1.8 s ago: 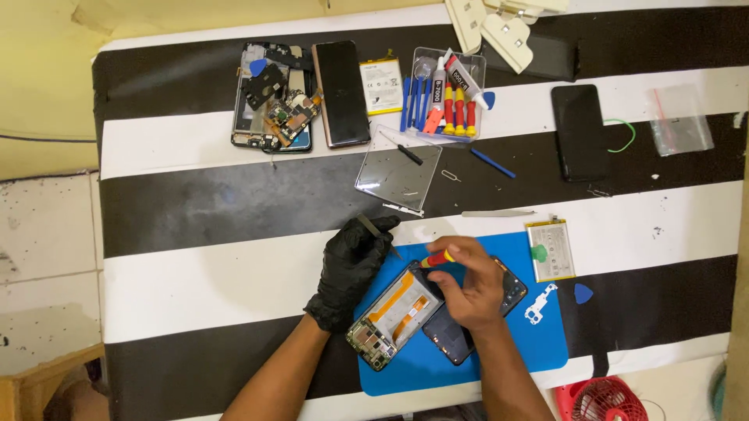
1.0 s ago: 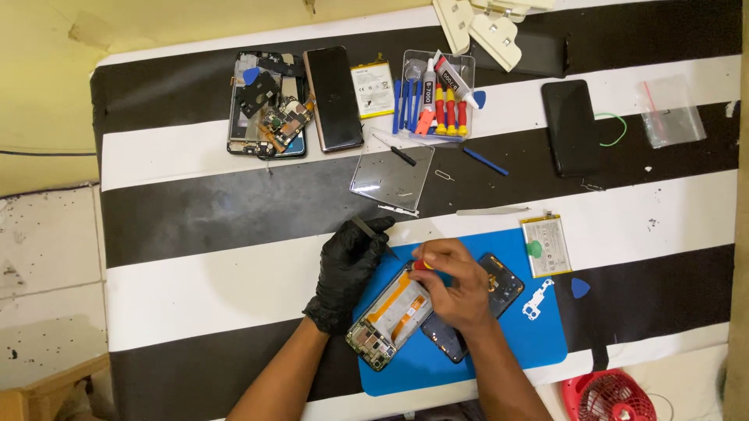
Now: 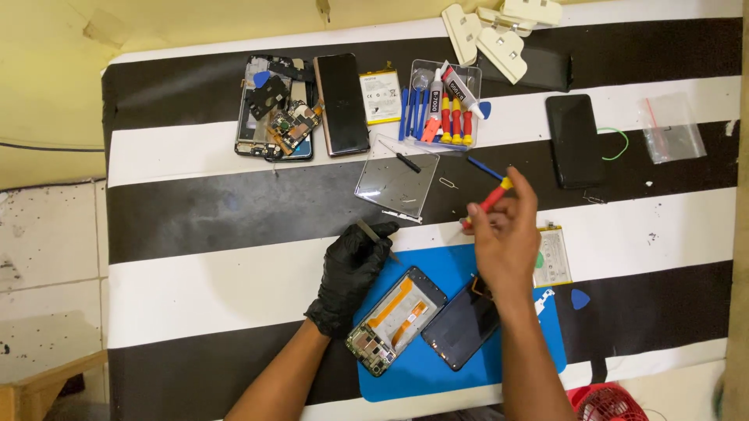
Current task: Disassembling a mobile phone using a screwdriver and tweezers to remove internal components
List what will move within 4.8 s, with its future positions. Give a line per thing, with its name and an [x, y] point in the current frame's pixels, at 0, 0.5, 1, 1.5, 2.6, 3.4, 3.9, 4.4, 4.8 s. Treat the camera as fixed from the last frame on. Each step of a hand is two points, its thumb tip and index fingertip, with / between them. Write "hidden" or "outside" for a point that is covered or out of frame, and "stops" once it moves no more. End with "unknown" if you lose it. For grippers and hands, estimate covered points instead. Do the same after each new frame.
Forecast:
red and yellow screwdriver: [487, 203] [409, 234] [433, 260] [433, 260] [433, 260] [433, 260] [433, 260] [433, 260] [437, 267]
metal tweezers: [374, 237] [373, 237] [375, 239] [374, 238] [376, 241] [376, 240] [428, 260] [477, 277] [474, 274]
left hand: [404, 246]/[393, 222] [401, 248]/[391, 224] [394, 243]/[392, 228] [391, 241]/[389, 229] [387, 243]/[391, 228] [383, 249]/[388, 249] [421, 287]/[426, 264] [417, 296]/[423, 266] [416, 293]/[422, 270]
right hand: [476, 210]/[515, 172] [418, 223]/[435, 188] unknown

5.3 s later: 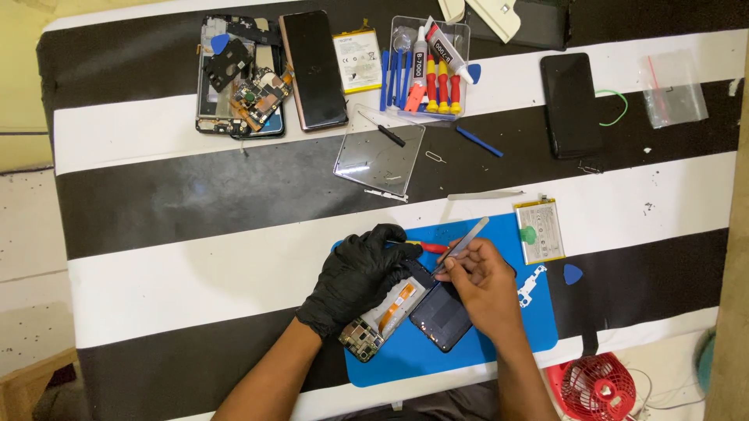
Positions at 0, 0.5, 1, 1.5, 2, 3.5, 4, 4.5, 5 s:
metal tweezers: [461, 244] [457, 246] [448, 244] [450, 246] [496, 226] [460, 279] [464, 281] [501, 259] [511, 227]
small black plastic speaker cover: [421, 274] [421, 274] [420, 274] [419, 269] [460, 238] [447, 245] [447, 245] [464, 241] [466, 232]
left hand: [405, 274]/[410, 253] [403, 273]/[408, 251] [405, 269]/[409, 250] [401, 256]/[404, 236] [396, 256]/[404, 233] [394, 261]/[416, 233] [390, 263]/[415, 235] [390, 265]/[414, 237] [390, 262]/[404, 233]
right hand: [450, 263]/[453, 254] [446, 263]/[453, 258] [438, 263]/[444, 253] [440, 261]/[447, 254] [481, 242]/[487, 228] [443, 276]/[438, 267] [444, 281]/[441, 272] [481, 259]/[486, 254] [489, 238]/[498, 231]

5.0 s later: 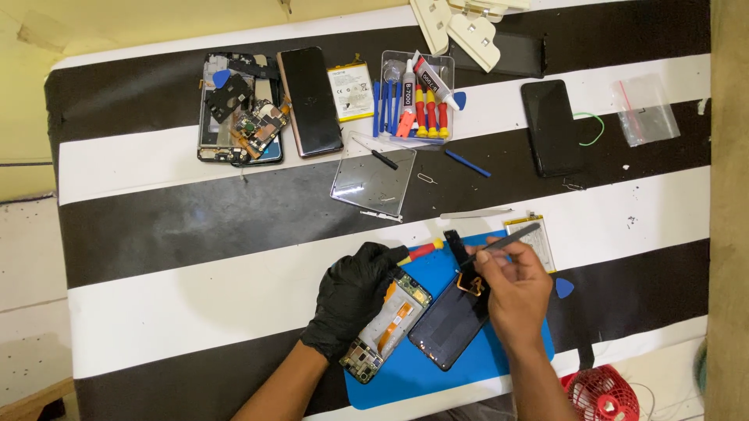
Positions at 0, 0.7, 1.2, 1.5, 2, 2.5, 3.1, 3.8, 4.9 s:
red and yellow screwdriver: [417, 254] [419, 288] [407, 274] [396, 266] [390, 262] [386, 249] [370, 224] [388, 233] [386, 234]
metal tweezers: [501, 243] [418, 211] [409, 197] [417, 207] [421, 227] [451, 204] [480, 243] [518, 253] [466, 305]
small black plastic speaker cover: [458, 249] [406, 226] [382, 219] [378, 214] [380, 232] [361, 234] [367, 227] stops
left hand: [385, 280]/[398, 252] [387, 281]/[395, 262] [385, 276]/[390, 261] [375, 266]/[385, 252] [366, 256]/[377, 245] [371, 247]/[371, 239] [362, 231]/[361, 217] [377, 253]/[366, 231] [387, 284]/[403, 260]
right hand: [480, 254]/[488, 247] [419, 221]/[422, 209] [401, 217]/[399, 204] [400, 222]/[400, 209] [403, 234]/[398, 231] [430, 219]/[427, 205] [462, 250]/[461, 236] [495, 257]/[497, 244] [446, 304]/[441, 294]

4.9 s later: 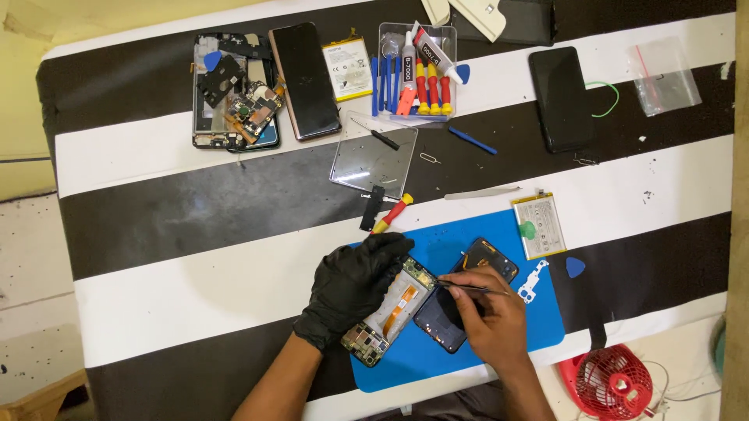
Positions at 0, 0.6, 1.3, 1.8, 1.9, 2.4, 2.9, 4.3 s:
metal tweezers: [473, 288] [467, 276] [463, 262] [461, 261] [457, 258] [455, 274] [473, 279] [435, 263]
left hand: [391, 269]/[407, 243] [385, 270]/[408, 243] [398, 270]/[410, 241] [396, 272]/[411, 239] [394, 271]/[410, 238] [396, 268]/[409, 235] [393, 266]/[407, 234] [390, 273]/[389, 248]
right hand: [452, 287]/[447, 277] [453, 284]/[455, 270] [452, 270]/[454, 255] [448, 269]/[453, 257] [443, 269]/[447, 257] [437, 281]/[442, 268] [452, 284]/[457, 271] [427, 271]/[427, 256]

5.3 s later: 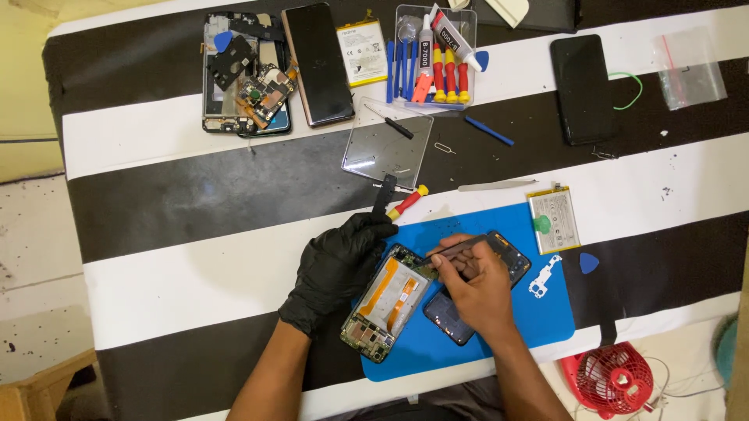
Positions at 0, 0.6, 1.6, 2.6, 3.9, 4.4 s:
metal tweezers: [455, 249] [444, 261] [453, 226] [494, 252] [486, 252] [472, 260]
opened phone frame with orange flex cables: [387, 302] [386, 301] [391, 295] [394, 286] stops
small green circuit board: [418, 264] [406, 276] [417, 260] [450, 271] [443, 282] [435, 297]
left hand: [387, 260]/[385, 221] [394, 264]/[388, 221] [390, 347]/[346, 297] [343, 288]/[346, 258] [348, 282]/[347, 258] [348, 283]/[346, 257]
right hand: [440, 257]/[444, 242] [427, 274]/[434, 257] [438, 241]/[440, 225] [475, 257]/[482, 242] [467, 261]/[471, 247] [456, 270]/[460, 253]

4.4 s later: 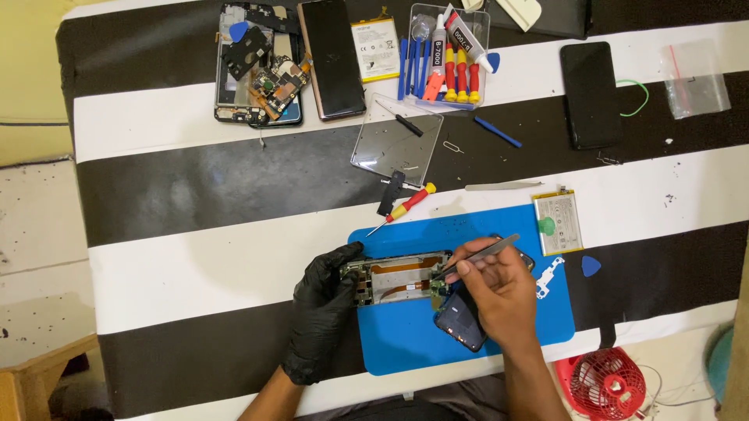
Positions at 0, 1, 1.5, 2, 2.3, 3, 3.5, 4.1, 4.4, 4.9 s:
metal tweezers: [476, 256] [440, 277] [435, 284] [434, 283] [431, 285] [442, 282] [442, 293] [428, 296] [427, 297] [418, 300]
small green circuit board: [439, 291] [402, 324] [398, 334] [397, 336] [395, 340] [407, 337] [408, 353] [395, 358] [395, 359] [390, 361]
left hand: [352, 276]/[351, 250] [354, 273]/[352, 248] [349, 276]/[350, 248] [355, 281]/[359, 252] [361, 282]/[359, 250] [359, 281]/[361, 249] [356, 282]/[359, 250] [368, 286]/[370, 254] [366, 284]/[368, 257] [370, 280]/[370, 256]
right hand: [460, 266]/[465, 249] [425, 288]/[425, 269] [420, 298]/[421, 278] [419, 295]/[419, 276] [416, 298]/[417, 278] [430, 294]/[429, 276] [431, 304]/[428, 283] [415, 309]/[413, 287] [416, 309]/[412, 289] [409, 312]/[405, 291]

